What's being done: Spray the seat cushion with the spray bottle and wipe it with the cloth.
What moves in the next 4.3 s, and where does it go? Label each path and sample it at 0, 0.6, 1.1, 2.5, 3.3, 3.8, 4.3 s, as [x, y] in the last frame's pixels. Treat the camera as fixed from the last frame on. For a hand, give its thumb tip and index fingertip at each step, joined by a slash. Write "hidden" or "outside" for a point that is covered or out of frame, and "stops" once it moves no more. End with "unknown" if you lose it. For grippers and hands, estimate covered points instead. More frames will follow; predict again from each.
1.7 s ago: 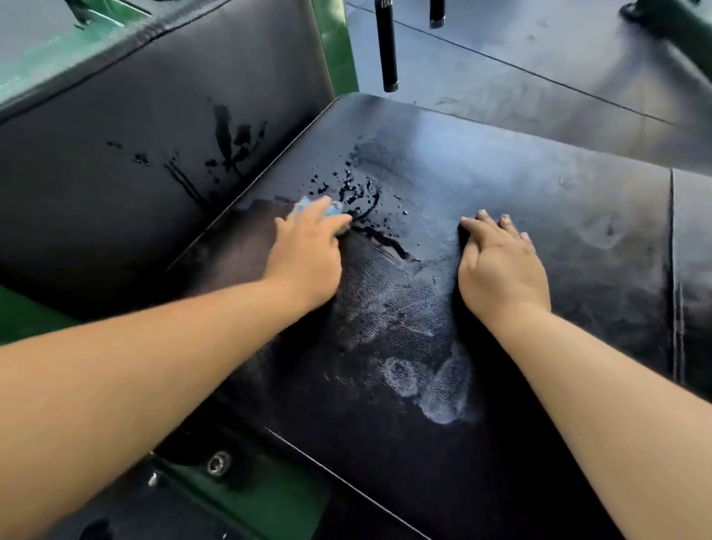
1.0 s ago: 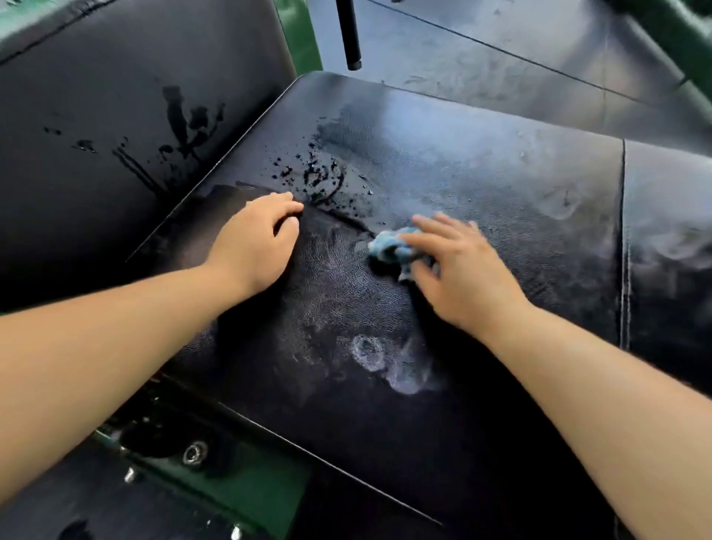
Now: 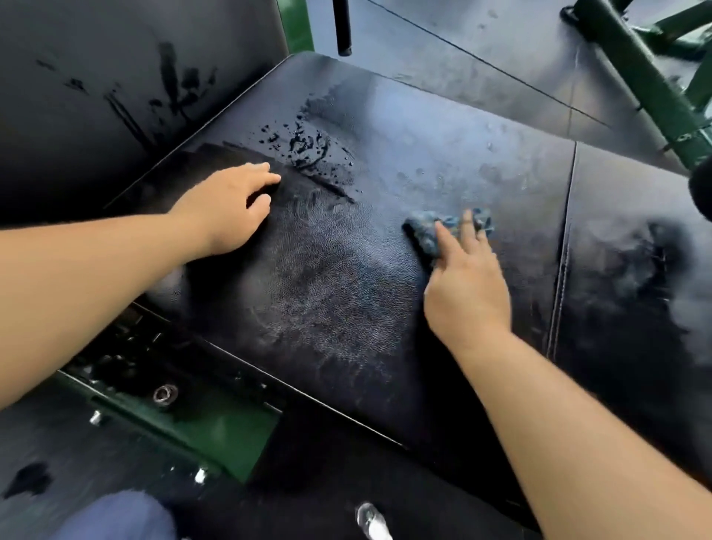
blue and white striped cloth: [447, 230] [310, 226] [266, 176] [198, 126] [290, 178] [258, 170] [308, 208]
left hand: [266, 194]/[279, 172] [233, 187]/[243, 170] [190, 153]/[206, 144] [146, 132]/[169, 131] [290, 203]/[300, 184] [272, 198]/[285, 162] [279, 249]/[303, 237]
right hand: [446, 262]/[445, 219] [324, 241]/[312, 219] [290, 181]/[270, 161] [217, 124]/[193, 115] [372, 120]/[368, 104] [369, 132]/[365, 120] [371, 130]/[364, 113]

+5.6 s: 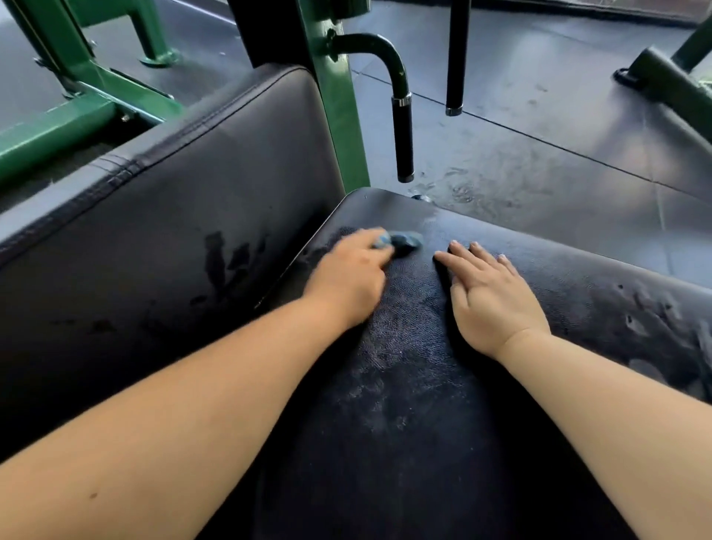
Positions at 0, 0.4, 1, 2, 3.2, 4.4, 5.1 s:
blue and white striped cloth: [395, 242] [393, 245] [321, 202] [503, 290] [485, 278] [390, 203] [380, 178]
left hand: [376, 259]/[392, 242] [368, 267]/[384, 244] [316, 226]/[325, 206] [538, 359]/[546, 331] [465, 292]/[498, 268] [410, 218]/[433, 200] [378, 181]/[372, 186]
right hand: [452, 276]/[433, 246] [452, 273]/[432, 245] [478, 243]/[467, 223] [594, 244]/[562, 234] [571, 261]/[550, 235] [465, 211]/[444, 202] [474, 213]/[459, 179]

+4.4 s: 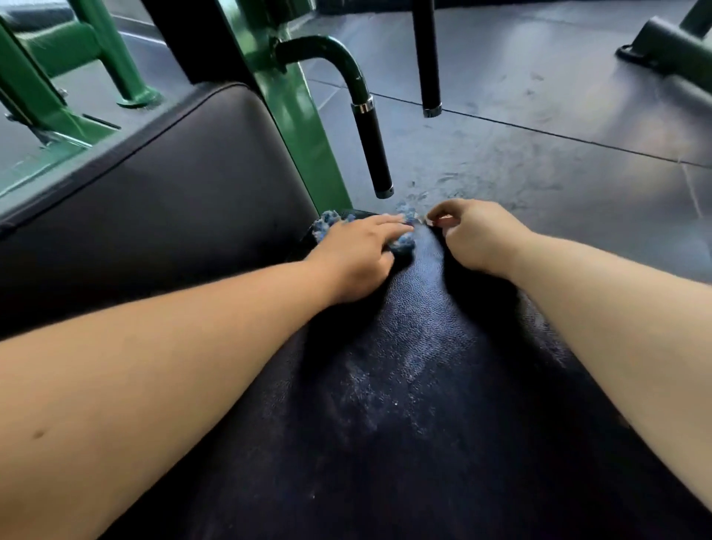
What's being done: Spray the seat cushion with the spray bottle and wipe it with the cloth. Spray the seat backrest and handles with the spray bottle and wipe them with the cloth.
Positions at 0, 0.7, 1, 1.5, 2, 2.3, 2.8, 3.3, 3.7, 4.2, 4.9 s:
blue and white striped cloth: [362, 229] [351, 201] [398, 215] [371, 245] [445, 358] outside hidden hidden hidden hidden [177, 334]
small clear spray bottle: hidden hidden hidden hidden hidden hidden hidden outside hidden hidden [319, 234]
left hand: [386, 244]/[413, 221] [348, 204]/[344, 210] [399, 216]/[396, 223] [393, 267]/[409, 246] [473, 421]/[501, 352] outside/[482, 533] unknown
right hand: [451, 230]/[426, 221] [462, 231]/[441, 193] [465, 234]/[451, 183] [455, 236]/[428, 201] [515, 305]/[484, 266] [599, 491]/[521, 412] unknown

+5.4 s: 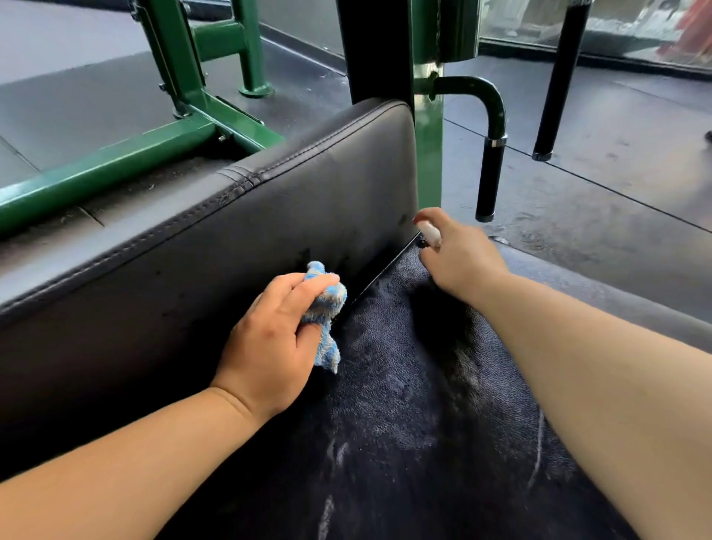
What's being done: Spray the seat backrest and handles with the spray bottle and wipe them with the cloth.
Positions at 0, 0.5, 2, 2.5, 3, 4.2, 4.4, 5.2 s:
blue and white striped cloth: [324, 311] [251, 362] [152, 470] [214, 437] [292, 359] [326, 302] [331, 294] [250, 394]
small clear spray bottle: [428, 236] [394, 260] [242, 405] [328, 344] [325, 343] [401, 275] [416, 270] [321, 329]
left hand: [311, 319]/[331, 274] [228, 375]/[256, 326] [146, 485]/[145, 478] [201, 435]/[204, 471] [282, 347]/[278, 380] [243, 401]/[242, 411] [344, 310]/[339, 318] [264, 396]/[264, 377]
right hand: [426, 246]/[414, 216] [393, 273]/[372, 247] [253, 423]/[199, 391] [331, 352]/[290, 315] [329, 348]/[292, 313] [394, 282]/[374, 250] [406, 271]/[393, 245] [322, 328]/[295, 297]

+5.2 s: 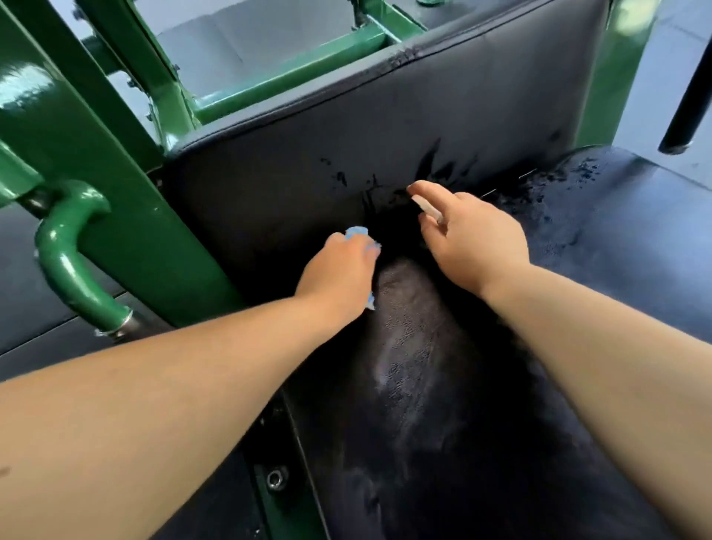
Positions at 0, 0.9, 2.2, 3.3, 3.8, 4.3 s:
blue and white striped cloth: [363, 249] [468, 201] [622, 156] [476, 205] [356, 263] [339, 256]
small clear spray bottle: [429, 210] [619, 153] [692, 131] [569, 161] [380, 222] [364, 231]
left hand: [372, 251]/[375, 243] [481, 201]/[474, 198] [623, 144]/[599, 157] [467, 186]/[455, 203] [344, 247]/[349, 258] [350, 259]/[349, 258]
right hand: [431, 209]/[415, 179] [622, 159]/[616, 119] [678, 141]/[697, 98] [574, 169]/[556, 143] [384, 222]/[365, 192] [365, 238]/[349, 198]

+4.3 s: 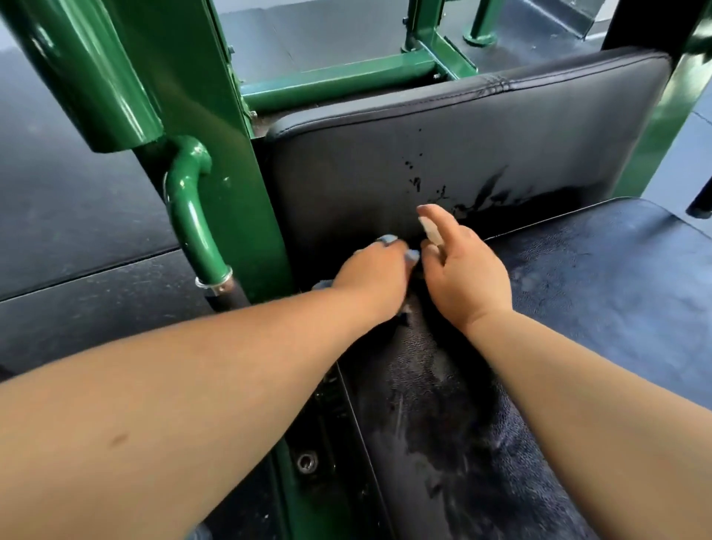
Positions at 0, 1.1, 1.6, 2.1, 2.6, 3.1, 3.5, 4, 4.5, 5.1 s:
blue and white striped cloth: [398, 256] [564, 211] [445, 246] [345, 291] [262, 389] [196, 458] [157, 458] [57, 405] outside outside
small clear spray bottle: [433, 236] [620, 209] [542, 211] [368, 250] [314, 305] [244, 365] [239, 366] [189, 242] outside outside
left hand: [411, 260]/[406, 260] [569, 229]/[563, 207] [430, 262]/[426, 251] [350, 304]/[337, 295] [261, 362]/[268, 357] [176, 413]/[187, 432] [150, 415]/[155, 439] [52, 365]/[74, 387] outside outside
right hand: [433, 243]/[424, 203] [616, 216]/[618, 180] [537, 221]/[532, 181] [361, 262]/[348, 214] [286, 301]/[303, 326] [228, 335]/[258, 384] [233, 318]/[235, 398] [173, 186]/[182, 274] unknown

